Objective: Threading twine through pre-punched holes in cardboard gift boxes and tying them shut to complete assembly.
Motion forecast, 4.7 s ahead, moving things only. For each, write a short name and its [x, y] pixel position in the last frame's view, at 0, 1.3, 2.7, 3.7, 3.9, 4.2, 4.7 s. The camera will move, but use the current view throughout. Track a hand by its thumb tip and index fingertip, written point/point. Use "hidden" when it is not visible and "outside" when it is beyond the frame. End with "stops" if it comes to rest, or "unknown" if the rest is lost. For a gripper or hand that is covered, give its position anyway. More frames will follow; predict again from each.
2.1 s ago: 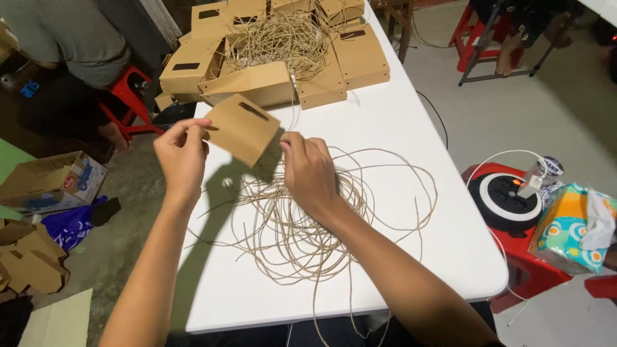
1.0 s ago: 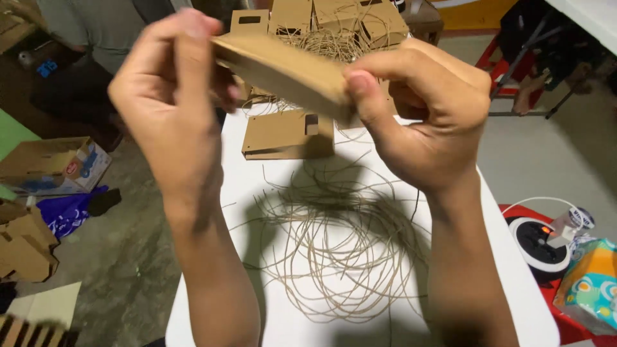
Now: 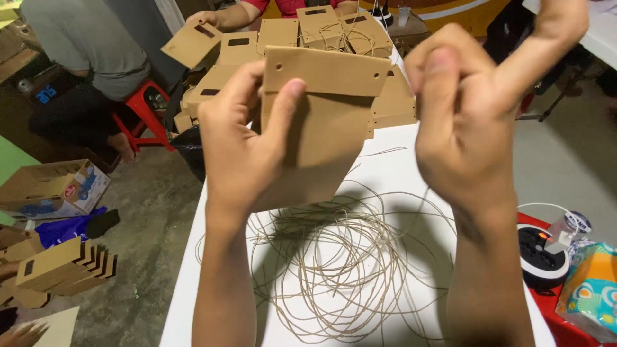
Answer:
brown cardboard gift box: [316, 130] [341, 125] [321, 171] [336, 200] [343, 205] [308, 214] [329, 226]
strand of brown twine: [415, 101] [380, 173] [274, 97] [205, 131] [224, 131] [324, 155] [234, 158]
left hand: [298, 82]/[297, 66] [339, 112]/[348, 74] [288, 116]/[305, 99] [307, 91]/[327, 85] [306, 72]/[337, 91] [287, 85]/[318, 117] [314, 70]/[334, 110]
right hand: [435, 57]/[399, 27] [345, 120]/[375, 86] [594, 17]/[565, 29] [356, 175]/[375, 119] [351, 173]/[362, 136] [348, 158]/[339, 160] [325, 207]/[343, 150]

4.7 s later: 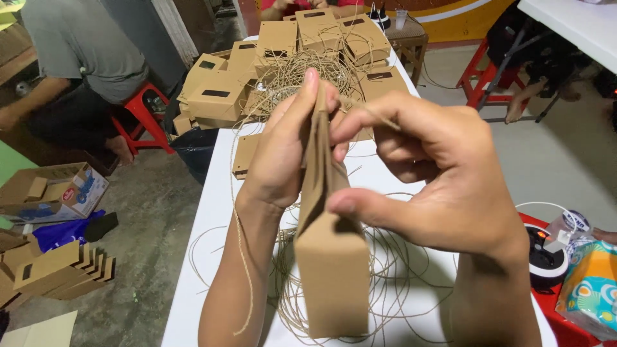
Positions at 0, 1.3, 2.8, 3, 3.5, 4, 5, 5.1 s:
brown cardboard gift box: [330, 222] [362, 195] [334, 232] [335, 232] [333, 223] [328, 224] [311, 240] [310, 240]
strand of brown twine: [236, 154] [284, 171] [302, 177] [301, 177] [302, 175] [300, 176] [281, 174] [282, 174]
left hand: [313, 69]/[333, 108] [351, 179]/[339, 54] [353, 190]/[381, 67] [352, 185]/[376, 64] [358, 176]/[352, 55] [350, 175]/[349, 50] [326, 177]/[384, 73] [325, 180]/[381, 69]
right hand: [326, 202]/[342, 146] [361, 140]/[359, 115] [398, 124]/[409, 154] [396, 130]/[406, 159] [391, 145]/[384, 111] [397, 101]/[396, 118] [384, 122]/[390, 128] [386, 120]/[392, 122]

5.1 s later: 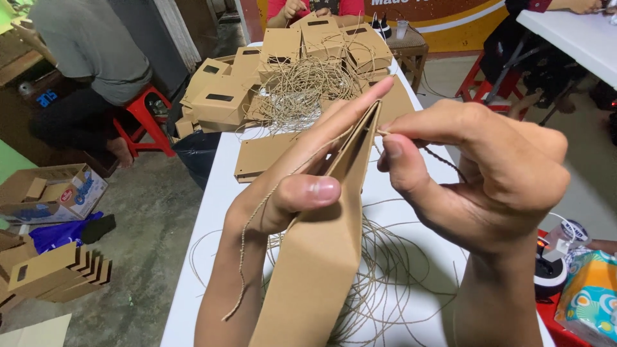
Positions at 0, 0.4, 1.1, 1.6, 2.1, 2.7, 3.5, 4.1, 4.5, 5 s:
brown cardboard gift box: [316, 241] [324, 242] [330, 240] [330, 240] [336, 214] [346, 203] [336, 239] [333, 238] [341, 230] [336, 187]
strand of brown twine: [289, 175] [293, 180] [302, 188] [304, 193] [319, 174] [330, 178] [316, 186] [309, 184] [325, 180] [336, 182]
left hand: [334, 181]/[387, 77] [345, 187]/[383, 77] [356, 178]/[374, 77] [360, 185]/[359, 69] [370, 168]/[332, 49] [379, 163]/[318, 41] [361, 199]/[370, 72] [352, 189]/[370, 67] [373, 192]/[343, 54] [389, 204]/[316, 38]
right hand: [393, 125]/[398, 128] [388, 123]/[402, 121] [392, 136]/[409, 126] [406, 141]/[416, 112] [392, 127]/[401, 111] [396, 107]/[391, 104] [397, 138]/[413, 125] [395, 129]/[397, 124] [412, 123]/[437, 88] [417, 161]/[385, 135]

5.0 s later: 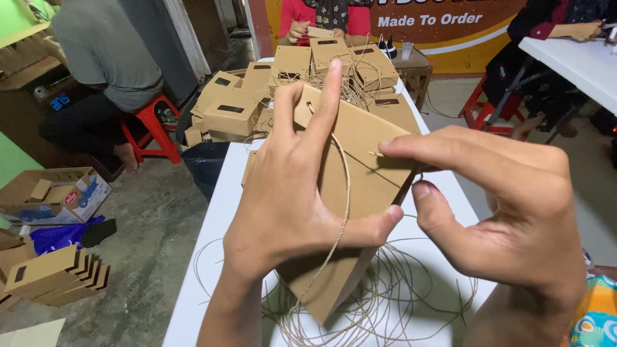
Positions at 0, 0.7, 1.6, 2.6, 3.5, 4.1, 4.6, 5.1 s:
brown cardboard gift box: [347, 198] [333, 217] [353, 190] [330, 154] [314, 141] [293, 116] [306, 122] [317, 120]
strand of brown twine: [347, 193] [328, 188] [342, 179] [327, 164] [316, 165] [305, 146] [295, 132] [378, 148]
left hand: [397, 215]/[334, 60] [376, 206]/[350, 76] [389, 171]/[320, 52] [371, 135]/[267, 32] [365, 134]/[248, 19] [347, 102]/[246, 22] [332, 124]/[286, 30] [380, 136]/[318, 33]
right hand: [425, 176]/[395, 151] [395, 162]/[439, 138] [406, 107]/[394, 109] [580, 229]/[573, 154] [420, 178]/[435, 231] [345, 233]/[349, 201] [289, 205]/[291, 223] [605, 145]/[580, 104]

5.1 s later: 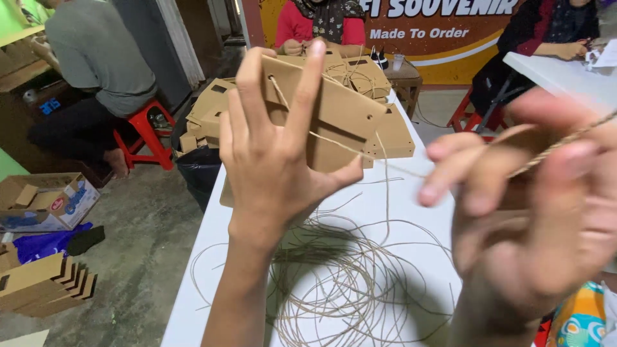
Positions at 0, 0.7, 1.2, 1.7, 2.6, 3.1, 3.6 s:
brown cardboard gift box: [313, 130] [356, 155] [365, 165] [375, 166] [367, 160] stops
strand of brown twine: [371, 157] [391, 189] [434, 196] [438, 200] [404, 165] [398, 163] [387, 152]
left hand: [372, 146]/[316, 49] [379, 198]/[355, 89] [351, 142]/[351, 139] [344, 132]/[342, 127] [351, 138]/[343, 131] [355, 141]/[348, 133] [366, 151]/[355, 139]
right hand: [572, 158]/[550, 120] [421, 128]/[418, 129] [513, 104]/[460, 119] [565, 152]/[531, 140] [418, 176]/[404, 206] [390, 183]/[391, 219] [381, 177]/[386, 213]

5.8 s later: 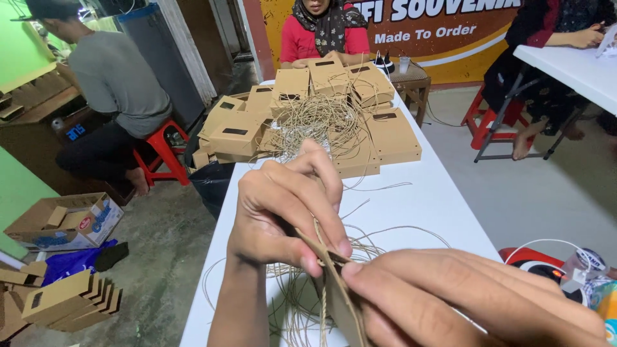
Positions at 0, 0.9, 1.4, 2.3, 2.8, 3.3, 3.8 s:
brown cardboard gift box: [337, 294] [346, 307] [347, 297] [344, 293] [367, 285] [373, 288] [364, 286]
strand of brown twine: [325, 260] [357, 292] [360, 297] hidden hidden [428, 273] [445, 253]
left hand: [323, 270]/[331, 257] [337, 287]/[340, 273] [338, 275]/[336, 258] [337, 271]/[326, 254] [371, 254]/[358, 241] [382, 241]/[375, 238] [379, 226]/[365, 231]
right hand: [405, 280]/[382, 274] [394, 302]/[394, 311] [369, 293]/[391, 317] unknown

